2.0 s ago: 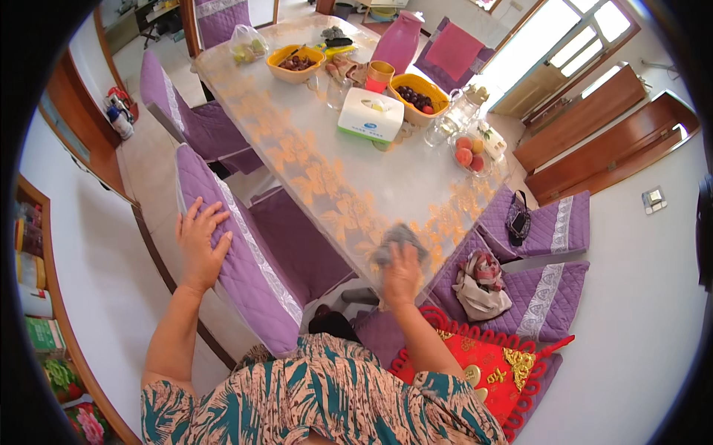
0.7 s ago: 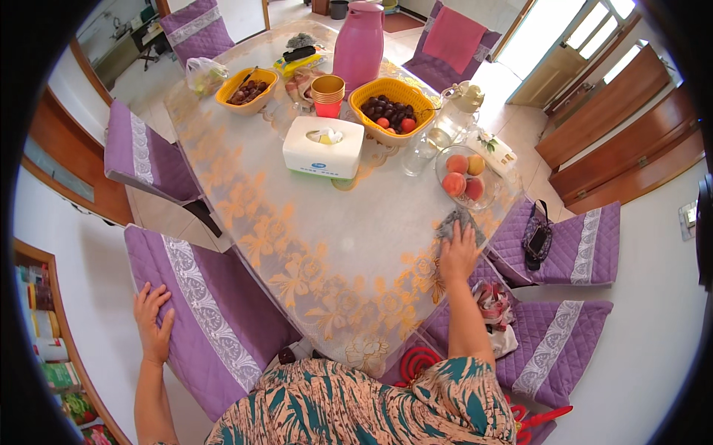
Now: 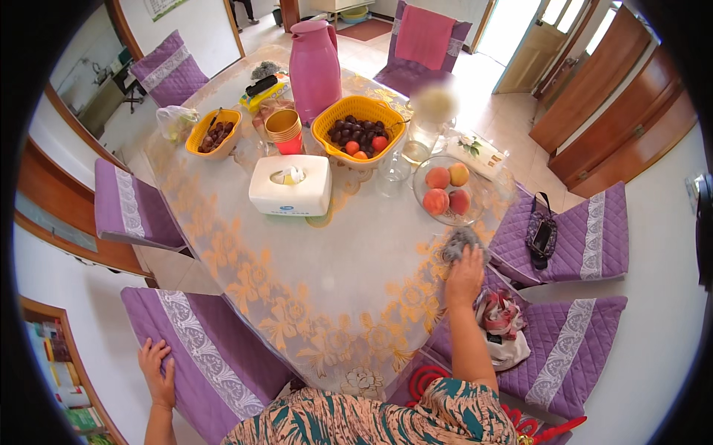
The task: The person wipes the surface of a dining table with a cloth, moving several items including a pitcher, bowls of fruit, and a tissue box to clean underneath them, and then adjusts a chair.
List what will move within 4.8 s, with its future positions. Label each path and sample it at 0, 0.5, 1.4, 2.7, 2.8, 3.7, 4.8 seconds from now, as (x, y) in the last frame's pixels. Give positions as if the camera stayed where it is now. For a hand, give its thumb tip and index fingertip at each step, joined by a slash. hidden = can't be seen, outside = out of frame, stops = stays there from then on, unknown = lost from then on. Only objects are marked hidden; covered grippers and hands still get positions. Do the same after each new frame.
gray cleaning cloth: (463, 246) (492, 203) (386, 298) (356, 198) (360, 218) (275, 284) (318, 334)
left hand: (171, 362)/(167, 353) (170, 370)/(166, 360) (174, 362)/(170, 354) (179, 361)/(175, 351) (179, 360)/(175, 351) (181, 358)/(176, 348) (191, 345)/(189, 339)
right hand: (455, 262)/(468, 246) (490, 218)/(496, 204) (386, 325)/(380, 302) (361, 217)/(357, 193) (360, 240)/(354, 214) (282, 309)/(267, 284) (324, 354)/(310, 331)

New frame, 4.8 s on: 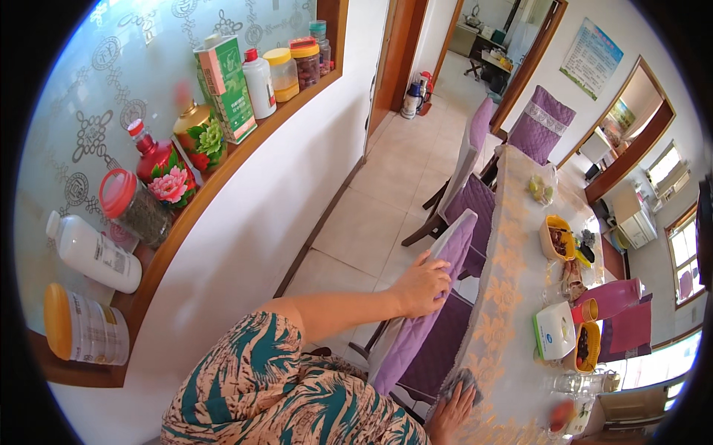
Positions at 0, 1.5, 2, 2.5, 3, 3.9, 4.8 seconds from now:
gray cleaning cloth: (461, 388) (439, 425) (507, 426) (514, 372) (512, 378) stops
white and green tissue box: (554, 330) (554, 330) (554, 330) (554, 330) (554, 330) (555, 345) (547, 365)
left hand: (441, 299)/(441, 293) (433, 291)/(437, 284) (431, 291)/(434, 284) (424, 288)/(428, 282) stops
right hand: (444, 398)/(462, 382) (408, 436)/(428, 421) (496, 418)/(514, 419) (496, 380)/(513, 367) (490, 383)/(508, 373) (541, 358)/(559, 348) (533, 378)/(552, 370)

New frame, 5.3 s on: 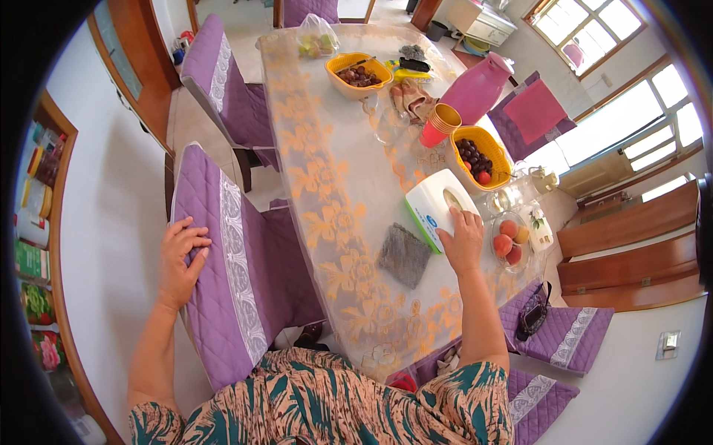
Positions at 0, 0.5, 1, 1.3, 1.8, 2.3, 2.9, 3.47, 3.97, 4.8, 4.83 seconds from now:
gray cleaning cloth: (403, 256) (403, 256) (404, 250) (383, 229) (380, 233) (380, 233) (380, 233) (384, 222) (439, 194) (373, 233) (378, 237)
white and green tissue box: (441, 209) (442, 208) (442, 212) (442, 212) (442, 212) (440, 211) (470, 255) stops
right hand: (438, 233)/(452, 208) (436, 235)/(452, 210) (382, 266)/(398, 243) (359, 242)/(371, 218) (425, 260)/(474, 246) (424, 249)/(477, 229) (442, 293)/(493, 287) (356, 238)/(374, 216) (409, 193)/(433, 186) (357, 257)/(364, 233) (360, 261)/(368, 238)

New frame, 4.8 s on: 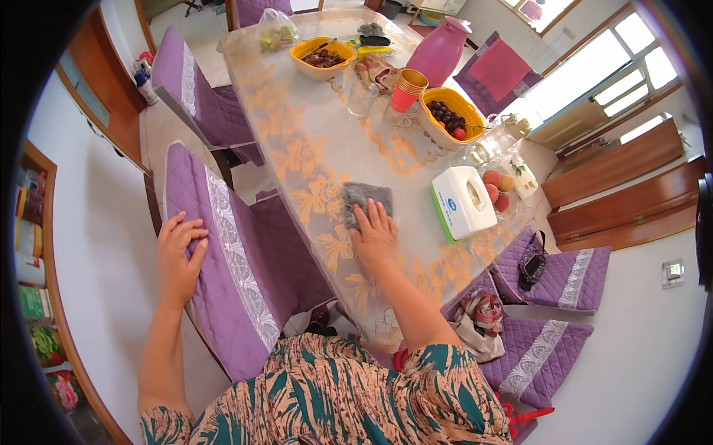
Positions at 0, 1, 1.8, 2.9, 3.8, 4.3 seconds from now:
gray cleaning cloth: (367, 205) (383, 265) (378, 258) stops
white and green tissue box: (462, 204) (462, 204) (463, 202) (466, 205) (455, 221) (442, 227)
left hand: (201, 244)/(201, 237) (208, 239)/(208, 234) (200, 244)/(202, 238) (199, 243)/(202, 239) (203, 243)/(205, 224) (415, 207)/(405, 182)
right hand: (354, 231)/(357, 206) (361, 286)/(376, 261) (461, 225)/(498, 195) (461, 231)/(500, 205) (449, 249)/(490, 219) (431, 261)/(482, 234)

